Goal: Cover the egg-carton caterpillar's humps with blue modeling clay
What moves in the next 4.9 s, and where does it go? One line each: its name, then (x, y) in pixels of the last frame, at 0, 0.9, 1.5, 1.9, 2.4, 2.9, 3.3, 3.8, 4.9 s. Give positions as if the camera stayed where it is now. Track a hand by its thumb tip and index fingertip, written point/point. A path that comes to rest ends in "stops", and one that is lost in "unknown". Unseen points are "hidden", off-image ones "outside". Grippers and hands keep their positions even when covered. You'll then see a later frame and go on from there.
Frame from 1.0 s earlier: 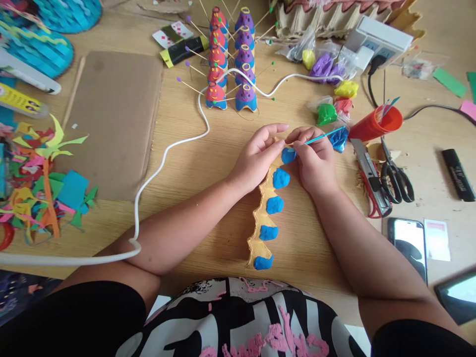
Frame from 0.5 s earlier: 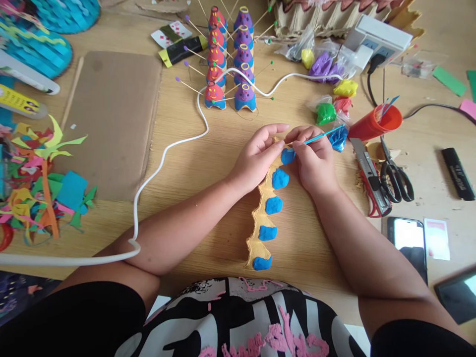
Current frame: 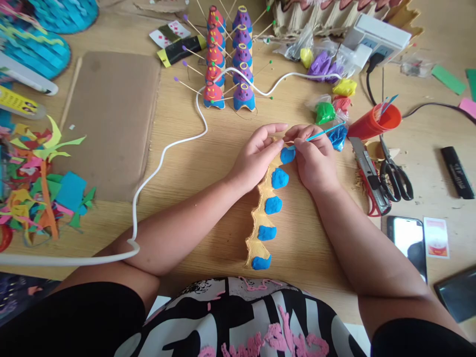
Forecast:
right hand: (295, 138)/(299, 145) (295, 137)/(302, 144) (290, 138)/(301, 143) (292, 137)/(300, 143) (293, 135)/(301, 143) (294, 139)/(299, 144) (291, 143)/(297, 146) stops

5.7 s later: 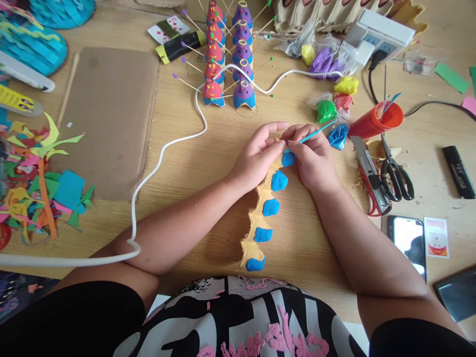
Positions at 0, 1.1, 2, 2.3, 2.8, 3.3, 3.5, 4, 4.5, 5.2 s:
yellow egg-carton strip with blue clay humps: (266, 207) (264, 207) (264, 206) (263, 205) (263, 205) (265, 203) (267, 206) (267, 207) (267, 206) (263, 198)
thin blue sculpting tool: (312, 135) (312, 135) (320, 134) (319, 134) (321, 134) (318, 136) (316, 136) (314, 136) (315, 137) (321, 133)
left hand: (287, 137)/(287, 126) (286, 138)/(287, 125) (285, 135)/(285, 123) (283, 134)/(283, 120) (283, 132)/(283, 119) (283, 134)/(283, 119) (287, 137)/(285, 123) (287, 140)/(286, 126) (286, 141)/(286, 126) (274, 132)/(279, 114)
right hand: (288, 141)/(297, 145) (288, 140)/(298, 145) (302, 131)/(304, 144) (302, 127)/(303, 146) (311, 123)/(304, 143) (307, 129)/(302, 143) (297, 136)/(300, 145) (289, 143)/(296, 149) (291, 141)/(298, 145) (307, 123)/(304, 133)

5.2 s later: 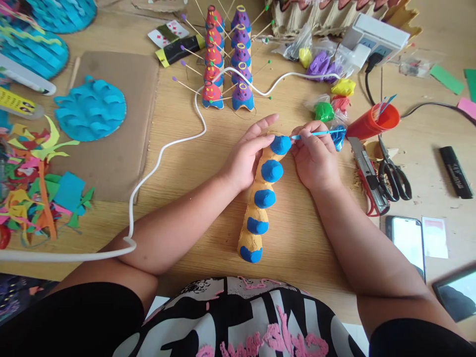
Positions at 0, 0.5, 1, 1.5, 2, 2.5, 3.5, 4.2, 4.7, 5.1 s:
thin blue sculpting tool: (318, 134) (311, 145) (307, 145) (302, 145) (304, 144) (307, 145) (320, 139) (311, 142) (306, 152) (304, 155)
left hand: (272, 134)/(277, 116) (271, 132)/(278, 110) (273, 131)/(282, 112) (278, 142)/(287, 122) (279, 144)/(289, 122) (277, 142)/(290, 121) (265, 126)/(278, 112) (265, 129)/(278, 113) (261, 127)/(274, 110) (260, 126)/(272, 109)
right hand: (304, 124)/(302, 134) (296, 130)/(291, 140) (292, 132)/(291, 145) (283, 139)/(290, 145) (280, 142)/(293, 143) (287, 141)/(296, 142) (311, 121)/(306, 129) (294, 138)/(297, 146) (285, 147)/(291, 148) (282, 149)/(287, 151)

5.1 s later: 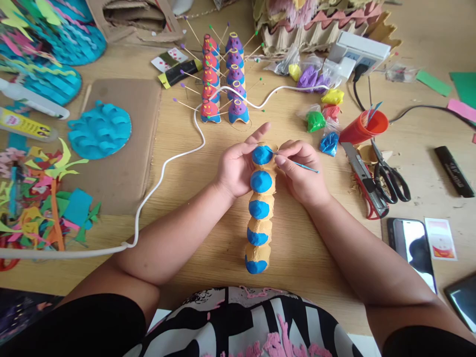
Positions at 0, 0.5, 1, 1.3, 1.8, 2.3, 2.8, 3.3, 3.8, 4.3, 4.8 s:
thin blue sculpting tool: (296, 163) (291, 168) (300, 154) (297, 167) (287, 177) (303, 162) (299, 165) (301, 152) stops
right hand: (274, 159)/(281, 160) (270, 162)/(274, 165) (286, 147)/(287, 156) (274, 158)/(276, 163) (268, 167)/(266, 167) (286, 153)/(285, 160) (281, 156)/(282, 163) (290, 146)/(287, 155) (289, 146)/(287, 156) (288, 147)/(285, 154) (289, 143)/(289, 154)

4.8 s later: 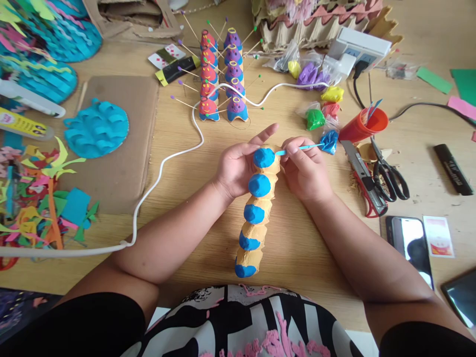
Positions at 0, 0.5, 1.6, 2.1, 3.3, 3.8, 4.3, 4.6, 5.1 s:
yellow egg-carton strip with blue clay humps: (257, 213) (262, 208) (267, 209) (269, 208) (269, 203) (270, 201) (266, 199) (264, 194) (267, 194)
thin blue sculpting tool: (303, 148) (301, 141) (292, 150) (289, 146) hidden hidden hidden hidden hidden
left hand: (256, 135)/(270, 123) (258, 135)/(267, 119) (265, 146)/(271, 120) (267, 144)/(274, 120) (276, 141)/(274, 128) (277, 137)/(271, 134) (273, 134)/(283, 139) (267, 127)/(278, 135) (269, 125)/(280, 137)
right hand: (288, 141)/(288, 153) (303, 127)/(293, 138) (277, 149)/(289, 153) (278, 146)/(289, 152) (292, 136)/(298, 149) (294, 135)/(302, 148) (298, 130)/(297, 147) (295, 129)/(285, 143) (287, 136)/(277, 141)

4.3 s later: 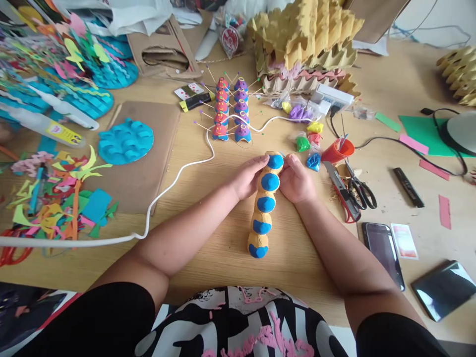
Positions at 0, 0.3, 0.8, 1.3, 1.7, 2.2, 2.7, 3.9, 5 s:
left hand: (271, 153)/(279, 157) (267, 148)/(275, 155) (268, 146)/(276, 156) (270, 150)/(274, 156) (271, 150)/(274, 158) (271, 151)/(270, 162) (267, 149)/(274, 155) (266, 148)/(271, 155) (267, 143)/(271, 156)
right hand: (290, 152)/(289, 164) (288, 151)/(280, 161) (282, 155)/(274, 158) (286, 154)/(273, 156) (280, 157)/(274, 159) (277, 156)/(274, 160) (283, 155)/(271, 157) (276, 156)/(272, 162) (275, 155)/(270, 160)

